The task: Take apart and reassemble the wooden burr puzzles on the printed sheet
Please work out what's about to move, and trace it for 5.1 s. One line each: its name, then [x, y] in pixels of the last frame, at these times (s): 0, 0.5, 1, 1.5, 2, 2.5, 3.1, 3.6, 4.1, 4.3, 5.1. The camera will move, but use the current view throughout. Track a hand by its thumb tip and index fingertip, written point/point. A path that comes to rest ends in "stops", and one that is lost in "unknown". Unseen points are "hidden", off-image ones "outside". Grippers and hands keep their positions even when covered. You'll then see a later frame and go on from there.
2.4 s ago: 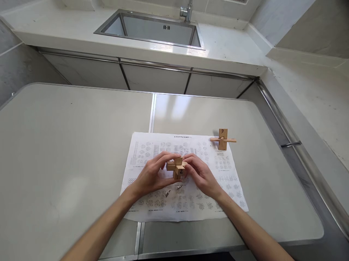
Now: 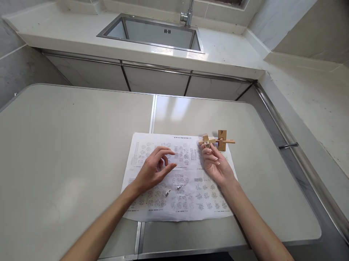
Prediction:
left hand: [176, 163]/[176, 157] [175, 163]/[176, 157] [173, 160]/[172, 163] [165, 152]/[164, 157] stops
right hand: [211, 145]/[207, 145] [204, 146]/[198, 148] [182, 165]/[183, 172] [179, 168]/[181, 172] [178, 168]/[181, 173] [178, 167]/[180, 172] stops

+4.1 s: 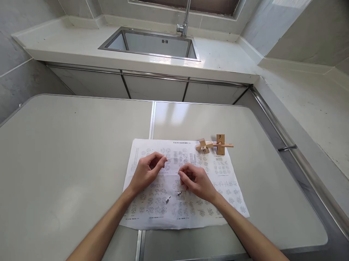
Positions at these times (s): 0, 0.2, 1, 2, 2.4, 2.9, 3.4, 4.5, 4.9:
flat notched wooden slat: [219, 144] [219, 144] [219, 144] [219, 144] [219, 144] [220, 143] [211, 158] [176, 171] [178, 172]
flat notched wooden slat: [220, 145] [220, 145] [220, 145] [220, 145] [220, 145] [222, 142] [213, 152] [171, 175] [171, 175]
flat wooden slat with closed slot: [222, 145] [222, 145] [222, 145] [222, 145] [222, 145] [223, 144] [210, 154] [175, 177] [175, 176]
left hand: [167, 159]/[166, 164] [167, 158]/[165, 164] [167, 158]/[165, 164] [167, 158]/[164, 164] [166, 158]/[165, 164] [167, 158]/[165, 164] [168, 161]/[166, 166] [181, 196]/[179, 159] [181, 199]/[178, 158]
right hand: [178, 172]/[181, 178] [178, 173]/[181, 178] [179, 171]/[181, 176] [204, 154]/[202, 165] [222, 145]/[217, 155] [220, 144]/[218, 149] [197, 161]/[196, 171] [187, 173]/[191, 191] [184, 173]/[185, 184]

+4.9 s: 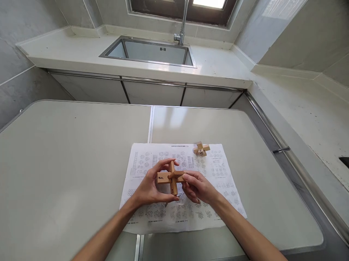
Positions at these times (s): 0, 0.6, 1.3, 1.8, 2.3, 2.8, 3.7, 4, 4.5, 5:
flat notched wooden slat: [176, 175] [176, 175] [176, 176] [179, 182] [183, 169] [174, 174] [145, 151] stops
flat notched wooden slat: [170, 178] [170, 178] [170, 178] [169, 182] [174, 168] [177, 162] [178, 166] [177, 166] [175, 170] [173, 179]
flat wooden slat with closed slot: [173, 179] [173, 180] [173, 181] [176, 187] [178, 173] [180, 165] [181, 168] [181, 168] [179, 173] [178, 182]
left hand: [180, 202]/[176, 162] [179, 201]/[177, 162] [179, 205]/[177, 163] [178, 214]/[181, 167] [176, 188]/[175, 172] [172, 175]/[167, 174] [145, 151]/[144, 150] [144, 151]/[143, 150] stops
right hand: [183, 175]/[184, 186] [182, 176]/[186, 187] [182, 179]/[185, 190] [183, 184]/[180, 192] [184, 176]/[184, 188] [184, 170]/[180, 176] [185, 170]/[183, 179] [185, 171]/[185, 182] [184, 175]/[186, 186] [183, 183]/[175, 190]

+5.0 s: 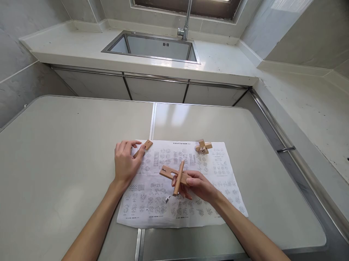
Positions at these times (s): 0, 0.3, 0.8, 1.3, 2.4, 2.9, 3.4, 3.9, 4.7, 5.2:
flat notched wooden slat: [173, 175] [173, 175] [175, 177] [175, 177] [175, 171] [176, 170] [176, 171] [177, 169] [173, 160] [168, 158]
flat wooden slat with closed slot: [179, 178] [178, 179] [177, 179] [177, 180] [187, 175] [189, 173] [189, 174] [192, 173] [199, 160] [182, 168]
left hand: [144, 146]/[142, 146] [163, 160]/[163, 162] [168, 166]/[167, 171] [168, 166]/[167, 170] [167, 162]/[166, 167] [167, 162]/[167, 167] [168, 162]/[167, 167] [168, 163]/[168, 167] [164, 158]/[163, 162] [164, 159]/[163, 160]
right hand: [184, 180]/[175, 186] [185, 180]/[182, 186] [188, 188]/[173, 169] [188, 188]/[174, 172] [190, 169]/[183, 168] [189, 169]/[185, 166] [188, 172]/[185, 167] [189, 170]/[188, 165] [196, 161]/[195, 153] [185, 168]/[183, 159]

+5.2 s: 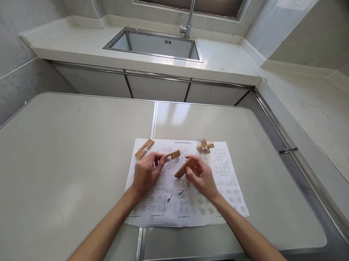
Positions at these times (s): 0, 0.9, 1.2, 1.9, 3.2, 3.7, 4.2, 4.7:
flat notched wooden slat: [170, 157] [177, 162] [177, 163] [177, 164] hidden [151, 146] [147, 151] [147, 151]
flat wooden slat with closed slot: [184, 167] [181, 169] [181, 169] [181, 170] [166, 156] [155, 152] [153, 154] [153, 154]
left hand: [166, 158]/[165, 159] [173, 166]/[174, 165] [172, 167]/[174, 166] [173, 167]/[174, 165] [166, 160]/[169, 154] [158, 153]/[154, 142] [166, 161]/[170, 153] [177, 176]/[176, 179]
right hand: [187, 167]/[185, 158] [186, 165]/[184, 158] [186, 165]/[184, 157] [186, 165]/[184, 157] [184, 170]/[178, 159] [184, 170]/[178, 159] [186, 166]/[181, 161] [197, 156]/[192, 159]

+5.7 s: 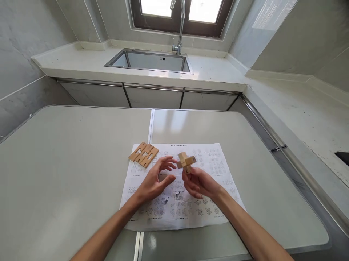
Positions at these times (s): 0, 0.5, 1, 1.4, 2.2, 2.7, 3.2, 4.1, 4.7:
chunky wooden block burr puzzle: [185, 162] [178, 185] [178, 198] [178, 189] [177, 185] [177, 183] [166, 165] [170, 164] [175, 170]
left hand: [175, 175]/[177, 160] [172, 203]/[187, 175] [168, 234]/[188, 189] [175, 218]/[183, 180] [175, 208]/[183, 173] [177, 206]/[184, 171] [164, 180]/[169, 155] [173, 180]/[173, 154] [178, 186]/[176, 159]
right hand: [189, 168]/[187, 182] [189, 186]/[176, 199] [188, 207]/[180, 213] [178, 193]/[177, 191] [180, 184]/[173, 184] [189, 187]/[169, 177] [175, 187]/[174, 166] [178, 173]/[178, 159] [182, 172]/[178, 170]

